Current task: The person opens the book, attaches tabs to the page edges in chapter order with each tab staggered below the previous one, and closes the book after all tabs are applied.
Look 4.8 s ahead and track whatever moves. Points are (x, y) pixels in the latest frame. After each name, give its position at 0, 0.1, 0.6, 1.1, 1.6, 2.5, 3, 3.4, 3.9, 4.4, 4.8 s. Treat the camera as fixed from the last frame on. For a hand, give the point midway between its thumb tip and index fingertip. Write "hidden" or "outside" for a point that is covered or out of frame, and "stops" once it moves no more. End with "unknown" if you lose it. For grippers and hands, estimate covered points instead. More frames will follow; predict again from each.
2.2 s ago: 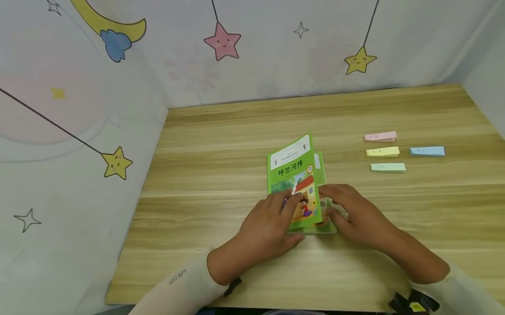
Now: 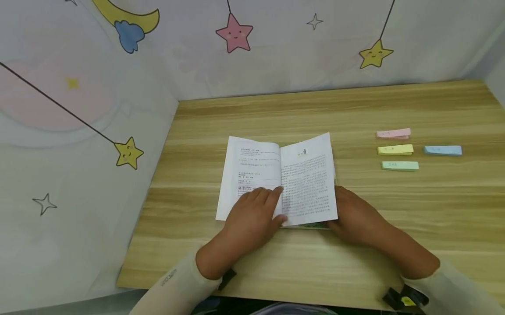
green illustrated paperback book: (281, 185) (280, 185) (281, 184) (279, 185) (283, 180) (284, 175) stops
pink sticky tab: (394, 133) (394, 133) (394, 133) (394, 133) (394, 133) (394, 133) (394, 133) (394, 133) (394, 133) (387, 133) (383, 134)
left hand: (276, 202) (282, 203) (257, 183) (266, 212) (278, 211) (282, 188) (256, 171) (279, 207) stops
right hand: (310, 207) (304, 207) (290, 206) (321, 197) (326, 195) (307, 185) (313, 187) (312, 191) (334, 169) (382, 128) (374, 131)

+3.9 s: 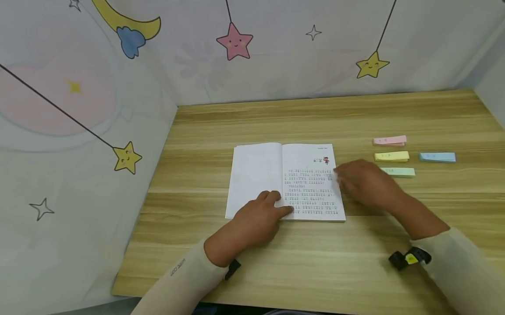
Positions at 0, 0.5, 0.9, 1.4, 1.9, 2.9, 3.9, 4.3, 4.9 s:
pink sticky tab: (390, 140) (384, 140) (379, 140) (378, 140) (377, 140) hidden (339, 144) stops
right hand: (332, 175) (379, 135) (371, 138) (371, 138) (370, 138) (365, 137) (326, 144) stops

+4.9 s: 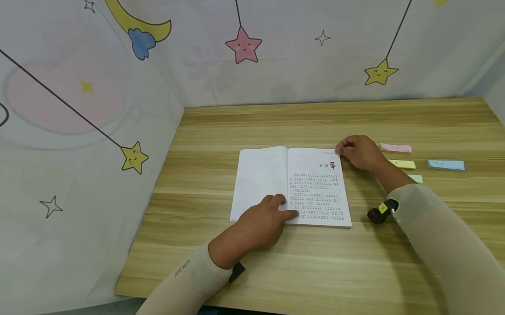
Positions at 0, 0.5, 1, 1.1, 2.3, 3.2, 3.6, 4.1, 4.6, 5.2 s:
pink sticky tab: (346, 151) (346, 152) (249, 142) stops
left hand: (284, 217) (284, 217) (284, 217) (285, 218) (295, 213) (291, 198) (286, 182) (282, 201) (290, 197) (288, 207)
right hand: (331, 150) (331, 152) (332, 168) (334, 182) (339, 210) (329, 207) (313, 206) (326, 213) (324, 198) (326, 211)

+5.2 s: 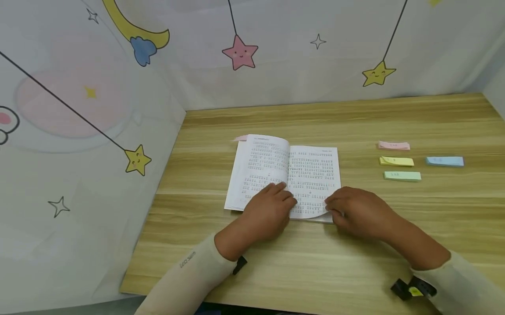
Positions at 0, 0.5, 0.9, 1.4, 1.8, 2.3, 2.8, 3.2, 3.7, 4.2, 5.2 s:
left hand: (286, 206) (286, 188) (282, 197) (292, 198) (290, 187) (275, 198) (283, 200) (280, 180) (266, 173) (289, 203) (291, 202)
right hand: (324, 209) (320, 191) (331, 183) (314, 181) (298, 197) (321, 211) (313, 193) (315, 197) (307, 213) (309, 196) (304, 199)

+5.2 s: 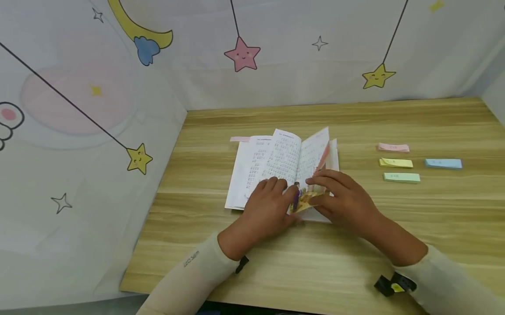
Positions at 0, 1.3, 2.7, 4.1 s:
yellow sticky tab: (395, 163) (395, 163) (388, 162) (384, 163)
left hand: (292, 202) (281, 203) (282, 213) (282, 213)
right hand: (305, 199) (301, 207) (380, 159) (387, 163)

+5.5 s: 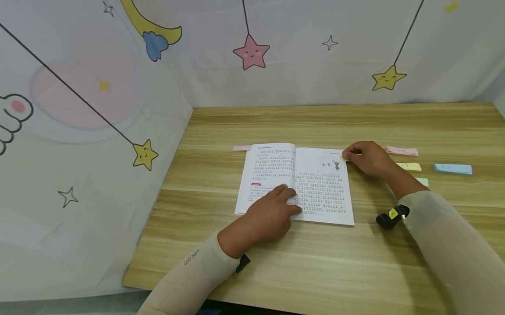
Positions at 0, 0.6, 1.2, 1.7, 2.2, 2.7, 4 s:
left hand: (288, 214) (288, 214) (288, 214) (288, 214) (289, 213) (293, 215) (259, 192)
right hand: (337, 155) (338, 156) (337, 156) (337, 161) (341, 182) (341, 200) (339, 196)

